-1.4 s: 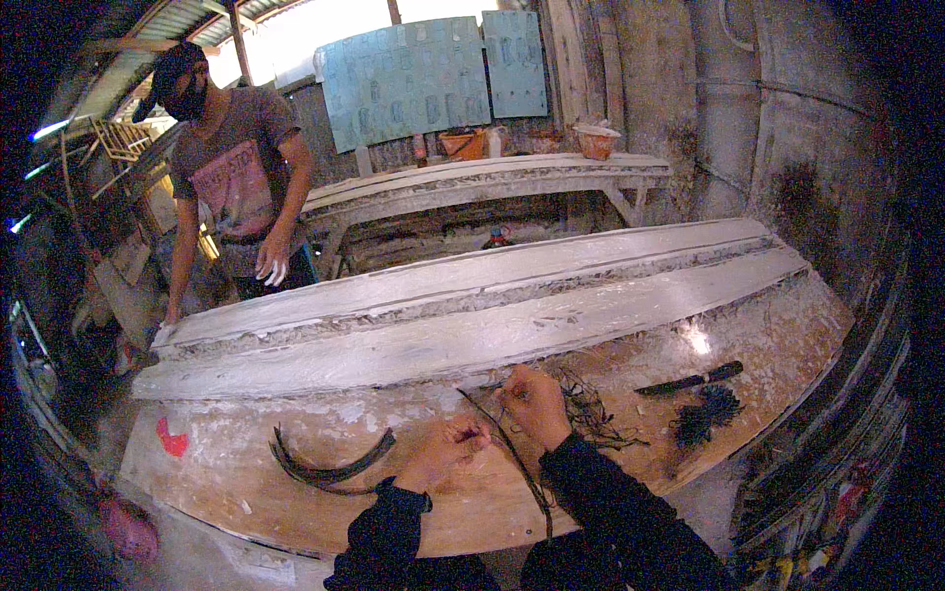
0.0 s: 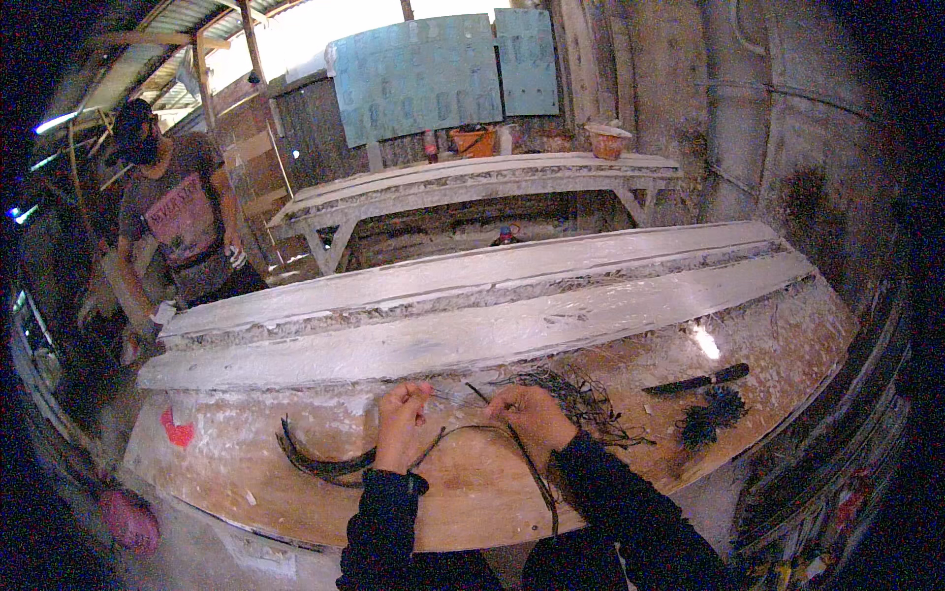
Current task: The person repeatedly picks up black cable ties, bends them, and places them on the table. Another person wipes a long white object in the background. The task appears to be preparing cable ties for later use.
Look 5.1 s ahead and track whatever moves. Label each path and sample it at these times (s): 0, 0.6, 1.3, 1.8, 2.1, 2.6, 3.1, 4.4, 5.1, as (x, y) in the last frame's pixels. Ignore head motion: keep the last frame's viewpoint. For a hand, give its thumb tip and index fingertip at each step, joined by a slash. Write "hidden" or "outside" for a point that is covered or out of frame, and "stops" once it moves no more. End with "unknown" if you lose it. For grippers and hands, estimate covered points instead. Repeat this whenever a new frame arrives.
thin black cable tie: (461, 428) (447, 410) (488, 427) (499, 431) (480, 410) (459, 384) (464, 375) (484, 363) (482, 360)
left hand: (427, 387)/(427, 394) (421, 382)/(420, 393) (469, 428)/(467, 414) (458, 416)/(457, 414) (453, 401)/(449, 398) (436, 391)/(433, 387) (425, 389)/(422, 386) (483, 412)/(480, 409) (486, 415)/(486, 411)
right hand: (489, 416)/(490, 415) (476, 432)/(478, 431) (556, 376)/(557, 370) (538, 370)/(543, 367) (492, 419)/(483, 412) (528, 368)/(527, 385) (572, 335)/(564, 356) (492, 408)/(493, 410) (492, 404)/(492, 404)

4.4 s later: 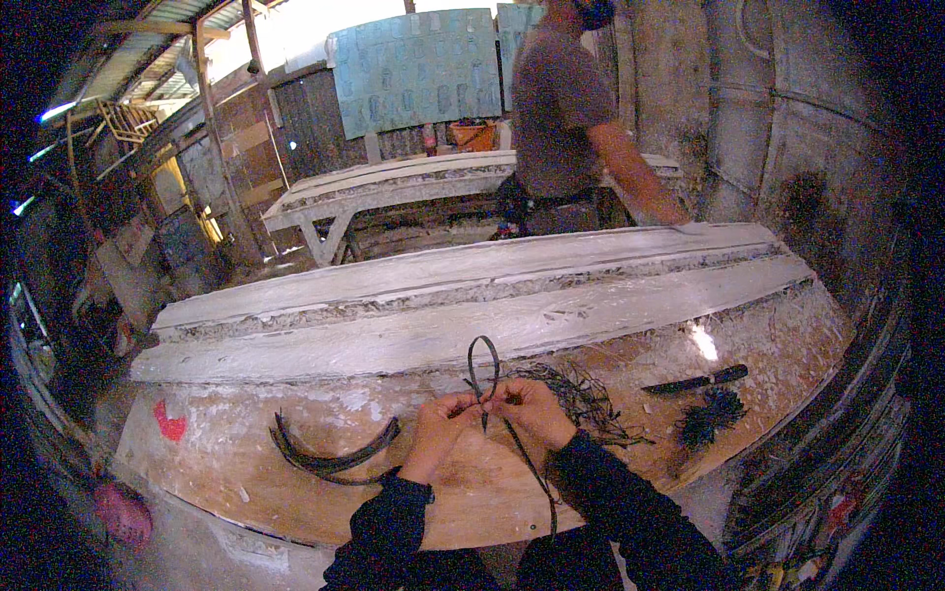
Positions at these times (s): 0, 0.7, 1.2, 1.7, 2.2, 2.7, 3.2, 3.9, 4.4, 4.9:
thin black cable tie: (483, 359) (480, 355) (449, 354) (457, 357) (427, 366) (430, 391) (463, 375) (469, 361) (488, 380) (491, 391)
left hand: (481, 409)/(477, 405) (484, 412)/(484, 407) (470, 405)/(474, 402) (468, 402)/(472, 402) (465, 398)/(469, 401) (474, 404)/(472, 404) (471, 403)/(462, 404) (464, 408)/(462, 398) (460, 405)/(457, 392) (472, 410)/(457, 387)
right hand: (490, 405)/(491, 407) (491, 401)/(490, 400) (488, 410)/(483, 400) (483, 423)/(473, 415) (484, 420)/(477, 411) (490, 400)/(488, 399) (486, 405)/(485, 405) (491, 427)/(481, 420) (482, 426)/(476, 423) (484, 409)/(483, 402)

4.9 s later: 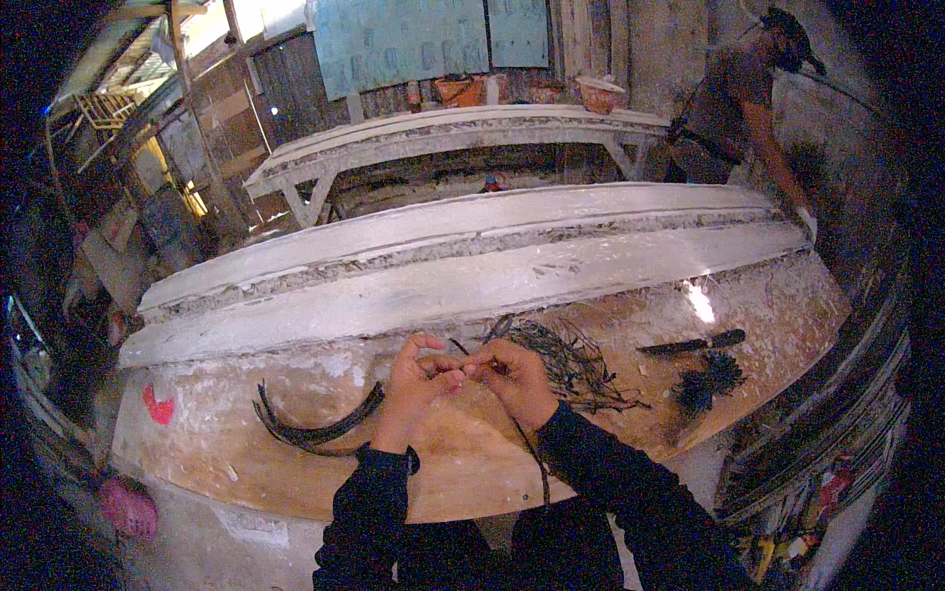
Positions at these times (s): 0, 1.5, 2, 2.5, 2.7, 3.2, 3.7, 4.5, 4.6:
thin black cable tie: (478, 352) (466, 365) (471, 380) (474, 376) (474, 379) (470, 373) (481, 363) (480, 343) (479, 343)
left hand: (459, 373)/(442, 348) (458, 372)/(449, 358) (458, 366)/(453, 360) (463, 369)/(462, 361) (461, 372)/(465, 369) (454, 365)/(457, 367) (438, 354)/(438, 359) (482, 391)/(465, 343) (482, 389)/(467, 342)
right hand: (471, 371)/(470, 363) (472, 372)/(475, 365) (468, 371)/(465, 373) (469, 369)/(475, 369) (468, 372)/(475, 365) (465, 377)/(468, 366) (465, 381)/(470, 363) (481, 354)/(485, 347) (485, 352)/(487, 344)

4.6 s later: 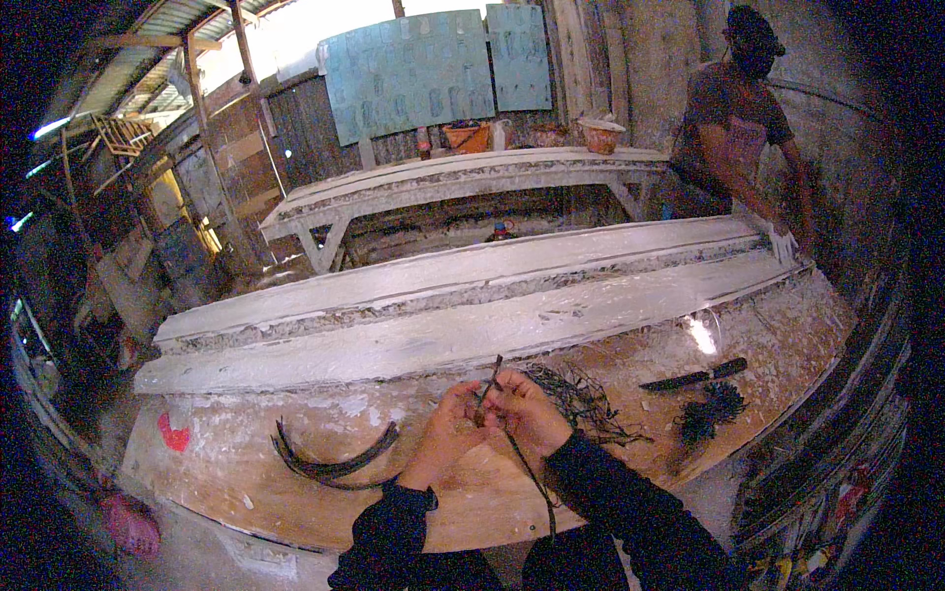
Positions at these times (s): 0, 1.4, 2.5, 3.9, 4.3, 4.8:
thin black cable tie: (487, 386) (495, 416) (449, 427) (470, 391) (451, 420) (471, 403)
left hand: (491, 428)/(477, 385) (485, 455)/(487, 404) (423, 393)/(422, 395) (457, 406)/(445, 410) (437, 398)/(437, 396) (463, 417)/(460, 412)
right hand: (493, 393)/(495, 386) (504, 388)/(508, 390) (476, 452)/(470, 450) (505, 390)/(502, 385) (480, 448)/(474, 444) (493, 418)/(498, 413)

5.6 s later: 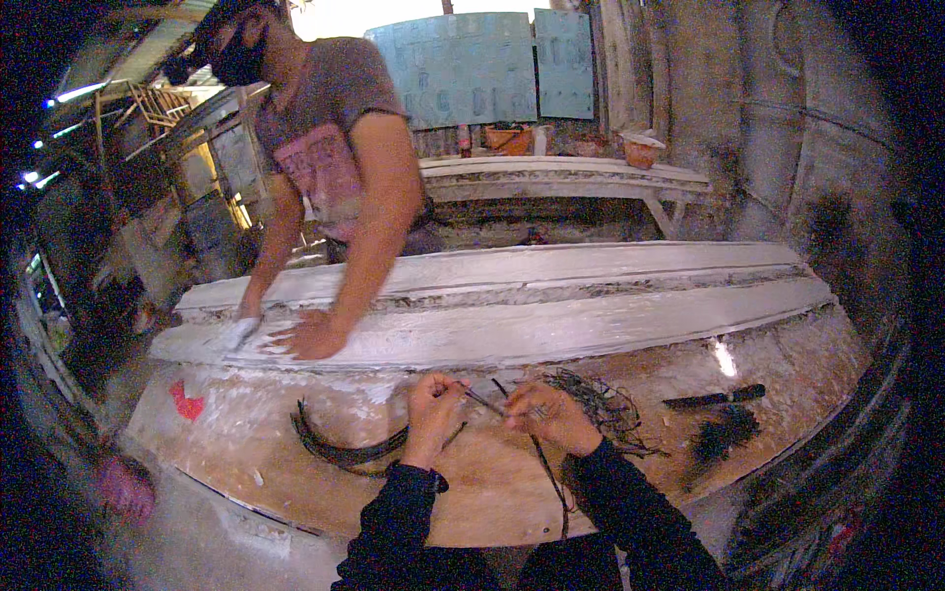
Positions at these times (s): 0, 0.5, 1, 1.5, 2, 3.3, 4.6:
thin black cable tie: (481, 400) (486, 415) (510, 409) (506, 391) (482, 418) (495, 384) (517, 401)
left hand: (463, 384)/(456, 391) (482, 394)/(474, 398) (511, 432)/(508, 430) (491, 408)/(483, 412) (464, 388)/(465, 393) (478, 393)/(473, 396) (521, 438)/(520, 437)
right hand: (513, 423)/(510, 418) (506, 447)/(505, 440) (530, 394)/(542, 395) (537, 390)/(534, 384) (500, 449)/(497, 442) (533, 388)/(528, 383) (538, 390)/(542, 391)

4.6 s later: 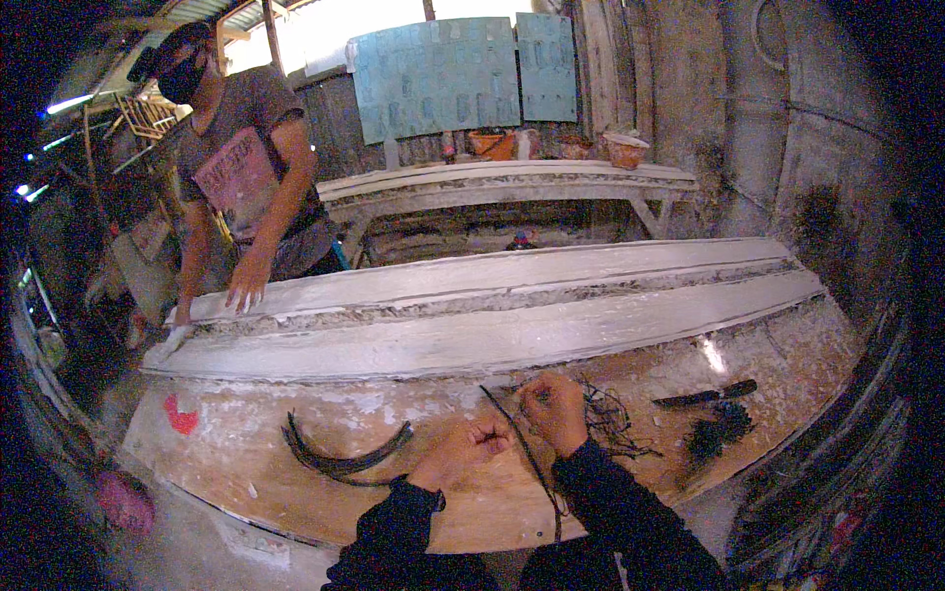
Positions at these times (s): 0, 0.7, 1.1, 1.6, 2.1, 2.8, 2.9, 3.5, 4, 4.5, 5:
thin black cable tie: (505, 406) (498, 394) (460, 422) (472, 422) (499, 405) (514, 418) (515, 415) (475, 392) (461, 403) (456, 421) (494, 401)
left hand: (510, 443)/(509, 442) (480, 410)/(474, 414) (446, 392)/(446, 394) (466, 400)/(457, 400) (491, 419)/(487, 418) (504, 453)/(504, 450) (503, 454)/(501, 453) (452, 398)/(456, 398) (438, 385)/(432, 388) (443, 397)/(440, 393) (481, 423)/(475, 424)
right hand: (526, 395)/(530, 396) (530, 388)/(527, 383) (486, 455)/(477, 451) (489, 449)/(485, 446) (512, 405)/(518, 404) (520, 395)/(514, 385) (519, 396)/(513, 385) (514, 396)/(515, 387) (488, 425)/(488, 416) (478, 450)/(478, 442) (514, 398)/(517, 392)

